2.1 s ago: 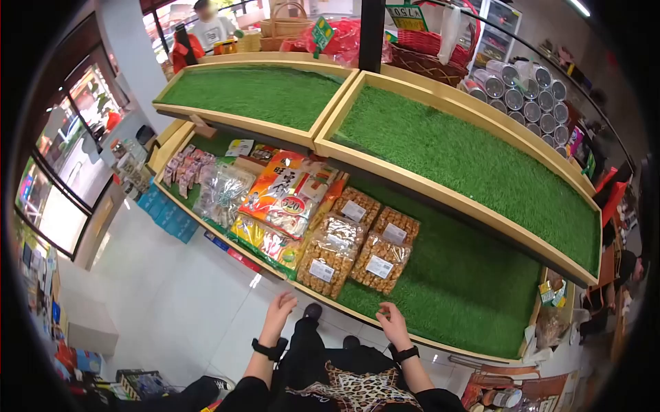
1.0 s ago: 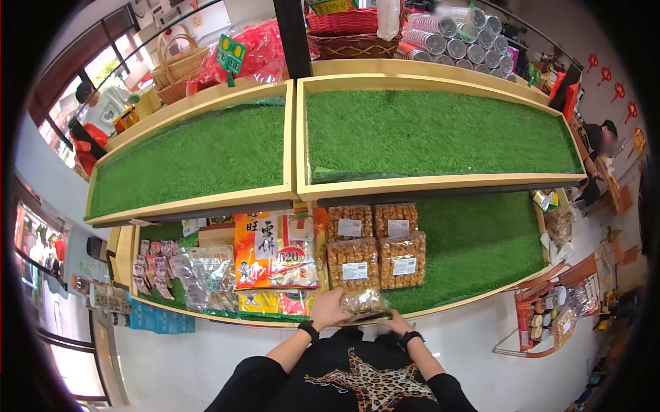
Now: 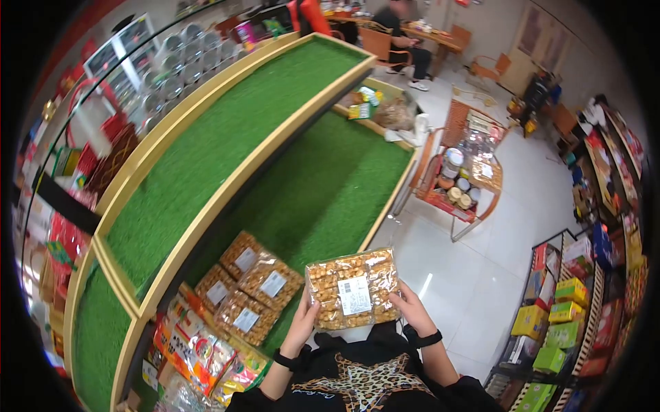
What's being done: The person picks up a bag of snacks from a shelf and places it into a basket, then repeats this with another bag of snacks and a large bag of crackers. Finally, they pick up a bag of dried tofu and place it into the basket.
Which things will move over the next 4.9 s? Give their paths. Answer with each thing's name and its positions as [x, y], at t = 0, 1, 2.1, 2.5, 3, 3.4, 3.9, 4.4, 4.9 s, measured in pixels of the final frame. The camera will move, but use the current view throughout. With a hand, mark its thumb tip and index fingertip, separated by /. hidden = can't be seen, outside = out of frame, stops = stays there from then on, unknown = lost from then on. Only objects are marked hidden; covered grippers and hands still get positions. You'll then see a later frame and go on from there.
clear bag of golden snacks with white label: [353, 290] [505, 246] [495, 167] [497, 164] [488, 173] [490, 170] [490, 139] [467, 139] [469, 142]
left hand: [317, 303]/[309, 285] [487, 231]/[479, 222] [484, 161]/[479, 158] [486, 159]/[481, 163] [477, 164]/[470, 168] [481, 159]/[474, 166] [480, 129]/[472, 134] [454, 134]/[449, 141] [459, 136]/[452, 141]
right hand: [390, 296]/[390, 278] [517, 269]/[516, 261] [509, 180]/[508, 181] [508, 170]/[506, 173] [499, 176]/[499, 183] [500, 174]/[494, 181] [499, 147]/[494, 153] [478, 140]/[478, 146] [478, 145]/[478, 150]

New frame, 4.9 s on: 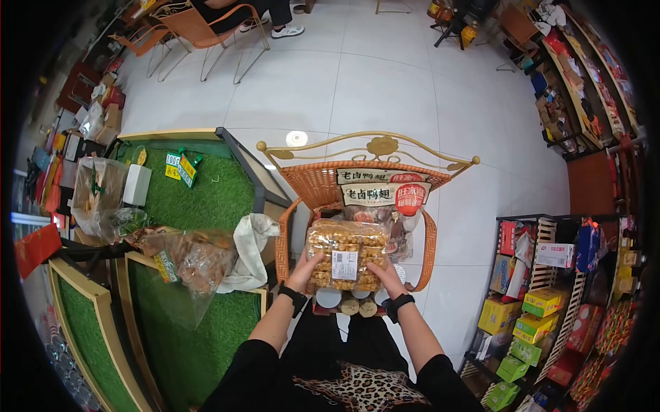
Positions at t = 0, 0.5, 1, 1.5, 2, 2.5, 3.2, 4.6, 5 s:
left hand: [322, 253]/[318, 244] [318, 261]/[304, 250] [291, 383]/[285, 374] outside outside outside outside outside outside
right hand: [368, 264]/[374, 248] [369, 272]/[378, 254] [404, 303]/[410, 281] [344, 376]/[341, 369] outside outside outside outside outside

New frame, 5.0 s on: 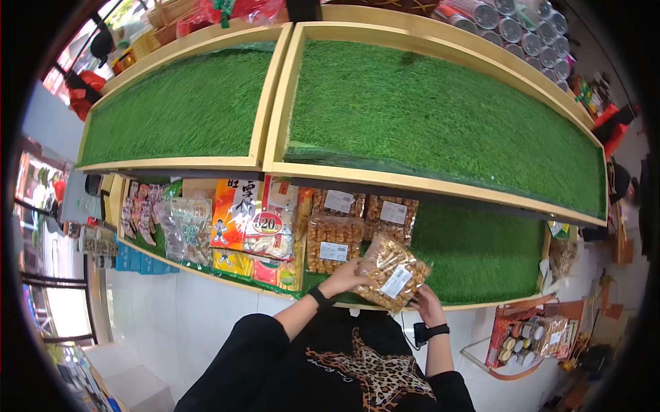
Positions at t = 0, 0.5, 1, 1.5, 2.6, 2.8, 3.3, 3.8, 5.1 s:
clear bag of golden snacks with white label: [392, 275] [397, 296] [465, 351] [487, 400] [541, 369] [542, 364] [551, 352] [571, 348] [566, 339]
left hand: [374, 283]/[367, 264] [367, 283]/[368, 280] [448, 339]/[445, 336] [487, 390]/[488, 376] [543, 361]/[548, 346] [543, 357]/[548, 342] [552, 347]/[553, 332] [572, 339]/[573, 328] [570, 324]/[565, 315]
right hand: [421, 290]/[417, 282] [414, 323]/[428, 301] [473, 374]/[482, 360] outside/[484, 411] [528, 390]/[532, 385] [530, 385]/[533, 382] [543, 372]/[544, 367] [563, 366]/[564, 363] [565, 352]/[558, 355]

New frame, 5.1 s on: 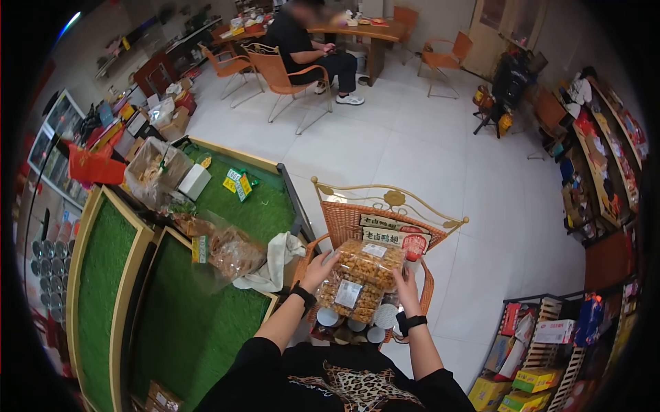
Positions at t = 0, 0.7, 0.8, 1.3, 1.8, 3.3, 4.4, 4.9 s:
clear bag of golden snacks with white label: [370, 262] [359, 276] [355, 283] stops
left hand: [337, 256]/[328, 252] [319, 281]/[315, 275] [326, 289]/[321, 281] [326, 287]/[325, 281] [327, 288]/[327, 285] [323, 290]/[318, 284] [225, 391]/[223, 380] outside
right hand: [395, 270]/[408, 266] [384, 303]/[392, 289] [379, 304]/[387, 293] [376, 304]/[379, 298] [365, 307]/[374, 297] [367, 307]/[375, 294] [307, 367]/[316, 350] [234, 411]/[223, 398]

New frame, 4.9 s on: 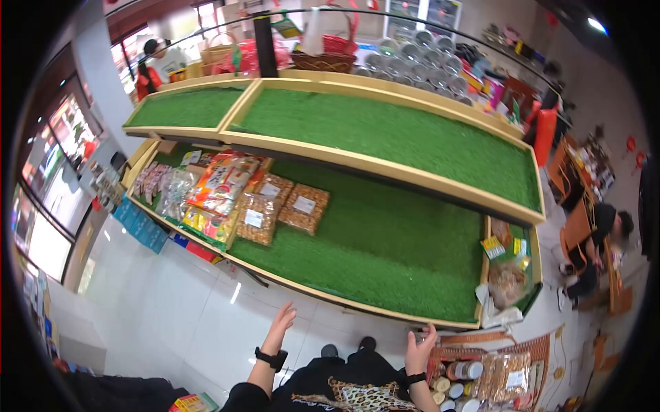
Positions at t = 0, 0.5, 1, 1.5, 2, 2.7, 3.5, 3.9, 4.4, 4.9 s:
clear bag of golden snacks with white label: [256, 218] [256, 218] [256, 218] [257, 217] [259, 221] [265, 218] [306, 276] [368, 345] [402, 398] [444, 405]
left hand: [292, 315]/[291, 305] [249, 283]/[248, 280] [239, 244]/[240, 246] [234, 204]/[238, 207] [240, 203]/[243, 205] [237, 196]/[245, 195] [287, 246]/[296, 251] [356, 332]/[363, 327] [393, 389]/[394, 380] [463, 379]/[463, 379]
right hand: [411, 337]/[431, 325] [366, 278]/[379, 268] [332, 242]/[334, 239] [272, 217]/[275, 216] [269, 220]/[280, 223] [271, 215]/[280, 211] [302, 290]/[330, 282] [363, 383]/[385, 390] outside outside

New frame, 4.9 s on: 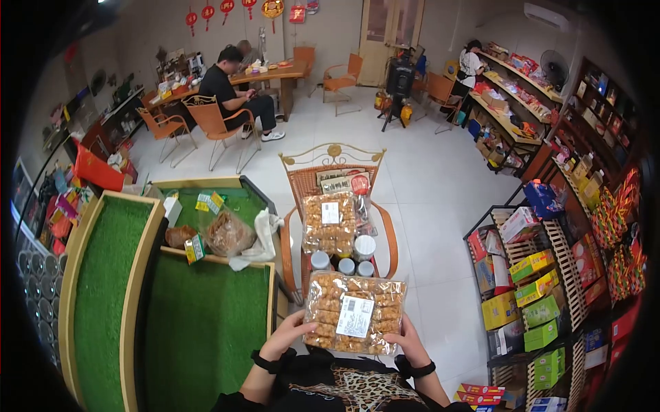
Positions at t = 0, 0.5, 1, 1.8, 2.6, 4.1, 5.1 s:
clear bag of golden snacks with white label: [354, 314] [330, 284] [333, 231] [328, 197] stops
left hand: [314, 324]/[318, 313] [299, 291]/[302, 286] [312, 244]/[312, 242] [313, 201]/[312, 202] [305, 208]/[297, 211] [289, 324]/[281, 320] outside
right hand: [383, 336]/[388, 310] [356, 304]/[364, 285] [357, 241]/[365, 223] [346, 200]/[357, 193] [345, 210]/[361, 207] [415, 284]/[413, 283] [306, 392]/[302, 387]

